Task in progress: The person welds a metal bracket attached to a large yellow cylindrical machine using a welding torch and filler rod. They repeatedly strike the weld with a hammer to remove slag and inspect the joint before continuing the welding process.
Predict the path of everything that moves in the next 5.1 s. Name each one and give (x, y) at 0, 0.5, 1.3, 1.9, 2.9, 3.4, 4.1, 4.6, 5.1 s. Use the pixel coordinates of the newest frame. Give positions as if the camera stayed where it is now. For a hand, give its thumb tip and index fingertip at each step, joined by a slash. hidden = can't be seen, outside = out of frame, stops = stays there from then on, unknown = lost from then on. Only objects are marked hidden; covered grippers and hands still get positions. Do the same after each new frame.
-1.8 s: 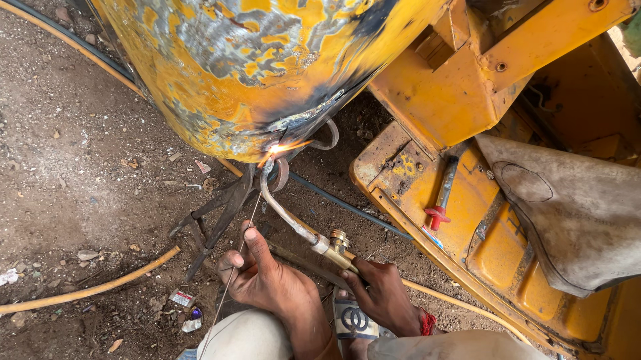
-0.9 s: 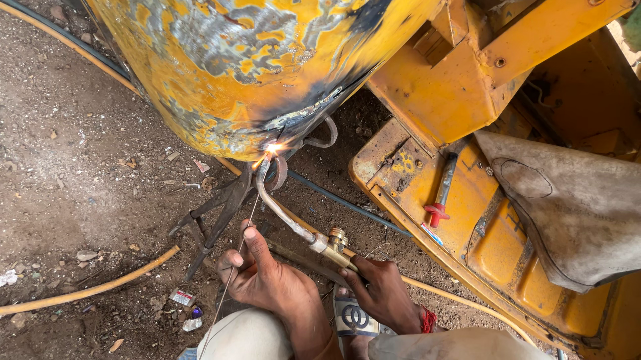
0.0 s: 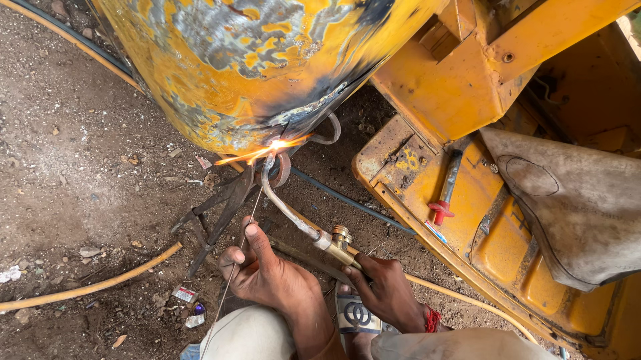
brass gas welding torch: (324, 241) (323, 240) (322, 240) (322, 241) (324, 239) (368, 266) outside outside outside
thin metal filler rod: (242, 241) (242, 240) (243, 241) (243, 242) (244, 239) (278, 277) (294, 274) (138, 332) (127, 344)
wooden-handled hammer: (306, 260) (306, 260) (306, 260) (306, 260) (306, 260) (306, 260) (306, 260) (313, 248) (298, 261)
left hand: (252, 230)/(245, 248) (253, 229)/(246, 248) (252, 229)/(245, 248) (252, 228)/(245, 247) (255, 227)/(248, 245) (289, 264)/(285, 263) outside/(262, 324) outside outside
right hand: (346, 269)/(358, 274) (345, 270)/(358, 274) (345, 270)/(358, 276) (344, 270)/(357, 277) (348, 270)/(359, 276) (382, 304)/(375, 305) outside/(319, 358) (355, 266)/(346, 255) (308, 276)/(306, 258)

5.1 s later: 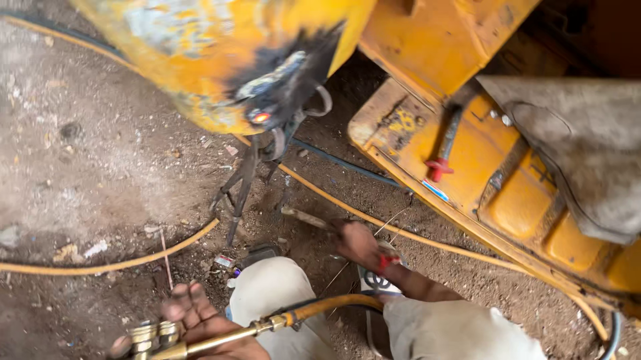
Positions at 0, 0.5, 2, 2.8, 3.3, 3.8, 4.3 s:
brass gas welding torch: (155, 354) (142, 349) (166, 334) (161, 331) (162, 335) (148, 334) (152, 332)
thin metal filler rod: (168, 275) (187, 274) (192, 272) (193, 260) (194, 266) (193, 260) (197, 260)
wooden-handled hammer: (325, 226) (359, 174) (344, 145) (352, 156) (354, 152) (359, 127) (348, 171)
left hand: (145, 341)/(140, 304) (153, 325)/(152, 294) (159, 315)/(158, 288) stops
right hand: (331, 238)/(329, 222) (373, 186)/(342, 167) (359, 156)/(326, 132) (373, 159)/(344, 133) (365, 167)/(339, 133) (367, 154)/(342, 120) (362, 166)/(332, 141)

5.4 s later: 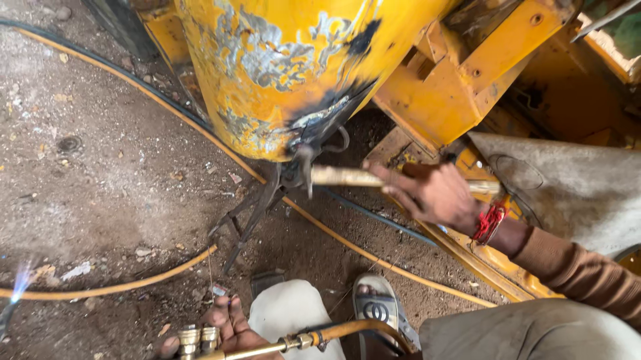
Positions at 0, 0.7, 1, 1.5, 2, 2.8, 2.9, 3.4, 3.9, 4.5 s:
brass gas welding torch: (175, 356) (176, 356) (179, 355) (196, 357) (287, 303) (511, 208) (533, 218) (421, 200) (380, 193) (375, 193)
thin metal filler rod: (212, 285) (214, 287) (217, 288) (239, 288) (298, 257) (258, 279) (249, 271) (212, 260) (225, 248) (234, 244)
wooden-handled hammer: (381, 180) (379, 196) (401, 193) (472, 156) (450, 185) stops
left hand: (182, 335)/(175, 312) (185, 335)/(176, 314) (190, 337)/(181, 317) (230, 339)/(219, 313) (268, 322)/(285, 265) (247, 297)/(226, 290) (229, 295)/(217, 287) (212, 248)/(206, 235) (233, 232)/(228, 222) (254, 210)/(245, 219)
right hand: (388, 193)/(372, 164) (391, 203)/(373, 182) (409, 195)/(391, 176) (460, 169)/(448, 150) (347, 322)/(351, 303) (478, 229)/(501, 213) (494, 230)/(509, 215) (404, 212)/(426, 215) (367, 206)/(386, 208) (361, 207)/(381, 213)

